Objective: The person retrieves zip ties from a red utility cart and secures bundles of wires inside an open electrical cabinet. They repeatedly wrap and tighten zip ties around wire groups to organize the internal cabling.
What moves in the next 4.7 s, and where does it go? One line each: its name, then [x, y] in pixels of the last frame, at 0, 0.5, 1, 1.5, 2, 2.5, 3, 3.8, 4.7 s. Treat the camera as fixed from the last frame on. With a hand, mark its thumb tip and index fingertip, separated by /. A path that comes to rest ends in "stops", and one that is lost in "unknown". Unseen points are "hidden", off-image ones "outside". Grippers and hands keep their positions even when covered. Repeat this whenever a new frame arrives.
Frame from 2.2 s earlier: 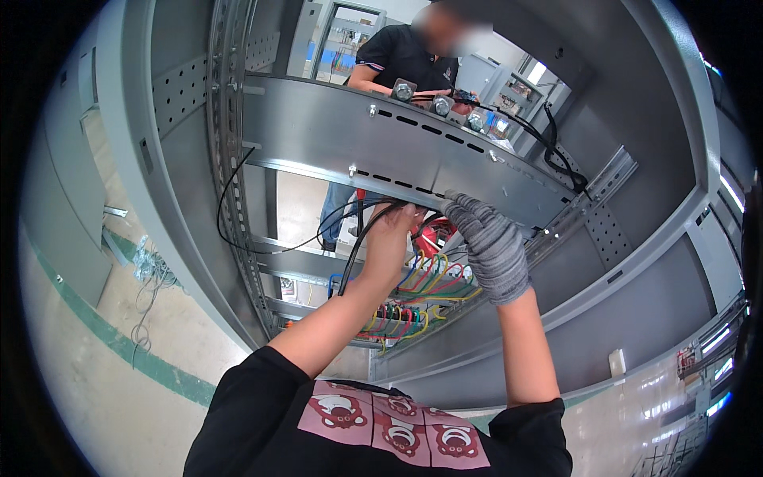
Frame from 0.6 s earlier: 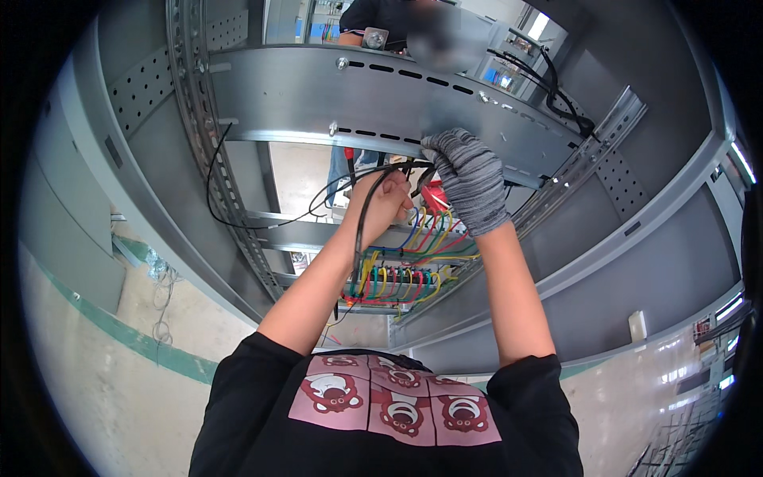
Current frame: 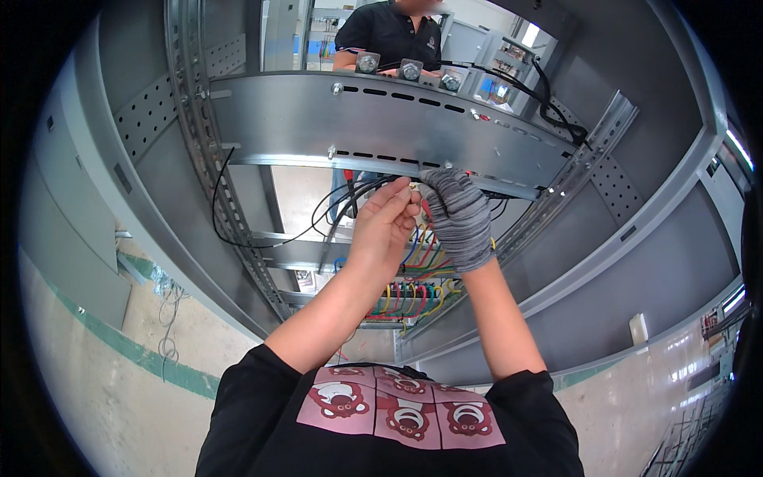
bundle of black wires: [384, 181] [381, 186] [377, 189] [404, 187] [370, 183] [361, 204] [368, 214] [368, 190] [351, 210]
black zip tie: [420, 174] [423, 181] [427, 188] [467, 180] stops
left hand: [403, 192]/[408, 184] [397, 203]/[403, 195] [412, 202]/[418, 197] [386, 230]/[400, 222] [350, 192]/[364, 187] [286, 254]/[287, 243] [284, 271]/[282, 261] [301, 285]/[293, 283] [302, 323]/[280, 307]
right hand: [428, 193]/[427, 175] [417, 184]/[412, 171] [443, 180]/[439, 165] [575, 166]/[575, 161] [504, 229]/[507, 226] [386, 230]/[379, 228] [335, 274]/[328, 270] [351, 349]/[343, 345] [336, 354]/[326, 351]

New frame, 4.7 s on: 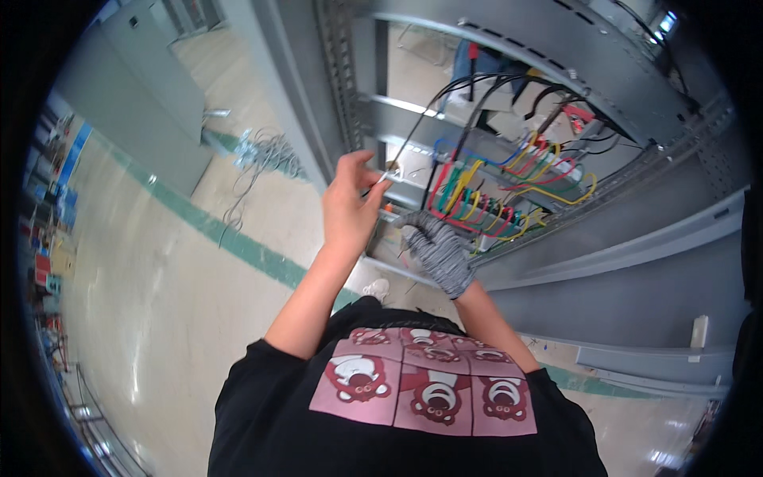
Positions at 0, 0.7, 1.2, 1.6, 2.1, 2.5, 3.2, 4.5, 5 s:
bundle of black wires: [467, 80] [491, 78] [499, 65] [508, 73] [551, 107] [565, 57] [477, 65] [516, 86] [522, 88]
left hand: [384, 183]/[367, 159] [404, 129]/[402, 111] [435, 85]/[441, 94] [436, 134]/[445, 151] [496, 207]/[510, 133] [477, 23]/[530, 67] [409, 146]/[427, 152] [506, 80]/[518, 78] [511, 92]/[521, 87]
right hand: [407, 229]/[398, 223] [509, 94]/[506, 88] [534, 83]/[519, 67] [508, 101]/[501, 91] [544, 104]/[524, 98] [614, 103]/[576, 89] [490, 156]/[473, 159] [512, 99]/[511, 93] [531, 91]/[521, 91]

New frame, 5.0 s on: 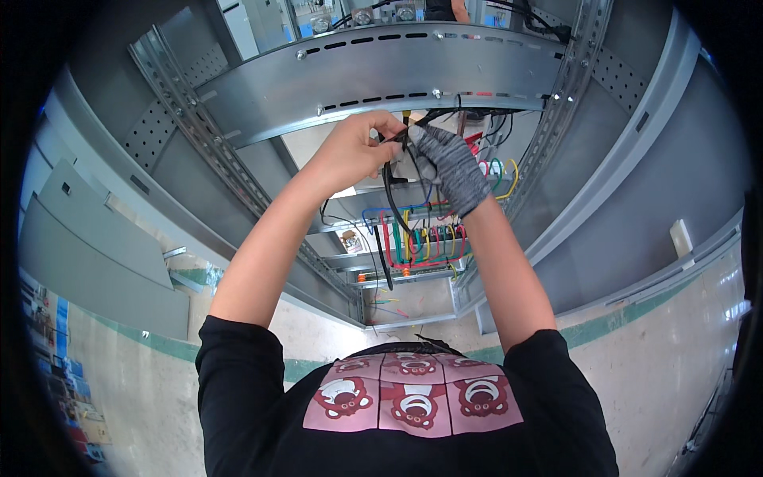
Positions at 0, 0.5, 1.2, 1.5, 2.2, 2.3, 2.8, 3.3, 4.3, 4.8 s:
bundle of black wires: [402, 135] [392, 135] [373, 145] [372, 146] [378, 136] [377, 137] [366, 149] [366, 128] [366, 138] [366, 142]
left hand: [393, 147]/[401, 134] [375, 143]/[377, 134] [360, 146]/[358, 137] [365, 149]/[373, 142] [359, 156]/[352, 148] [363, 180]/[355, 168] [356, 147]/[361, 157] [352, 133]/[360, 125] [354, 144]/[362, 136] [358, 153]/[363, 144]
right hand: [411, 132]/[404, 135] [408, 134]/[405, 139] [382, 148]/[378, 149] [383, 152]/[383, 147] [377, 137]/[370, 141] [371, 142]/[366, 146] [369, 151]/[364, 149] [354, 141]/[349, 144] [363, 157]/[362, 158] [365, 160]/[361, 162]

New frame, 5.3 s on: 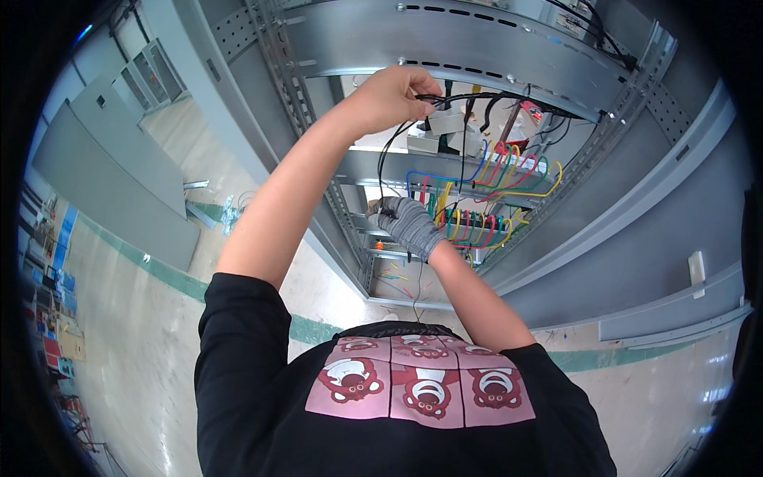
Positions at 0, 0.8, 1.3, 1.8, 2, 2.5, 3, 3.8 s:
bundle of black wires: [436, 101] [414, 92] [427, 96] [433, 116] [433, 119] [439, 117] [443, 118] [440, 108]
left hand: [429, 109]/[435, 94] [365, 233]/[366, 243] [359, 239]/[359, 242] [414, 118]/[418, 107] [425, 118]/[430, 119] [430, 123]/[426, 120] [432, 128]/[436, 121] [430, 111]/[438, 99]
right hand: [368, 220]/[375, 215] [356, 208]/[360, 210] [401, 111]/[403, 120] [437, 139]/[436, 141] [431, 140]/[430, 137] [433, 138]/[431, 132] [432, 133]/[430, 125] [432, 122]/[432, 112]

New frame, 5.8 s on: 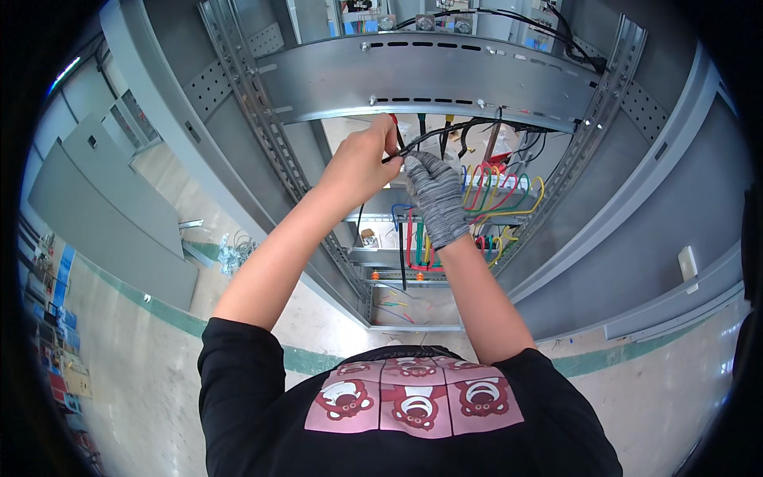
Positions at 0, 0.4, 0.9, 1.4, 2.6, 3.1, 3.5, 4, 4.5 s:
bundle of black wires: [405, 149] [408, 147] [405, 156] [398, 155] [393, 165] [390, 164] [388, 164] [382, 164] [381, 163]
left hand: [395, 159]/[388, 150] [387, 153]/[394, 143] [392, 172]/[383, 170] [391, 161]/[391, 150] [382, 182]/[369, 181] [367, 167]/[365, 156] [374, 186]/[364, 178] [355, 177]/[348, 172] [363, 173]/[358, 165]
right hand: [407, 160]/[401, 162] [421, 146]/[418, 136] [424, 149]/[420, 141] [413, 157]/[414, 151] [414, 154]/[416, 148] [406, 162]/[409, 154] stops

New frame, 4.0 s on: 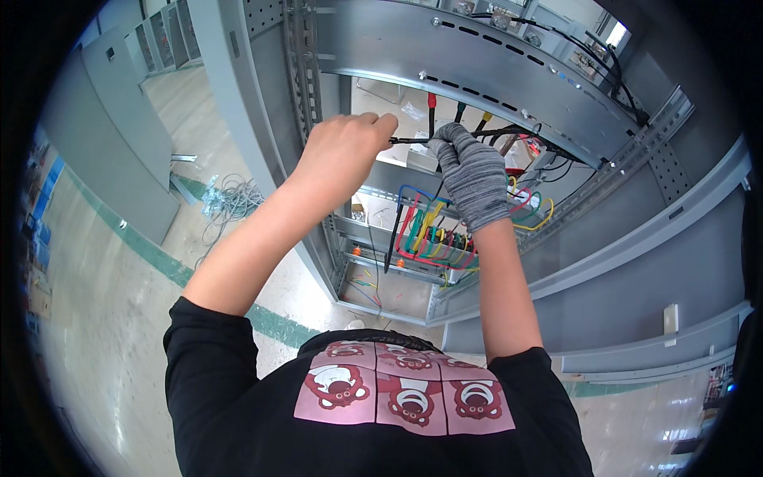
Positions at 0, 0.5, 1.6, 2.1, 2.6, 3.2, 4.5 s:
bundle of black wires: [415, 141] [414, 139] [404, 154] [401, 153] [399, 152] [398, 157] [396, 151]
left hand: [385, 144]/[380, 137] [394, 143]/[391, 134] [397, 158]/[396, 157] [386, 161]/[376, 158] [388, 158]/[386, 149] [378, 167]/[369, 167] [377, 165]/[372, 154]
right hand: [438, 142]/[441, 140] [438, 142]/[443, 137] [416, 158]/[416, 147] stops

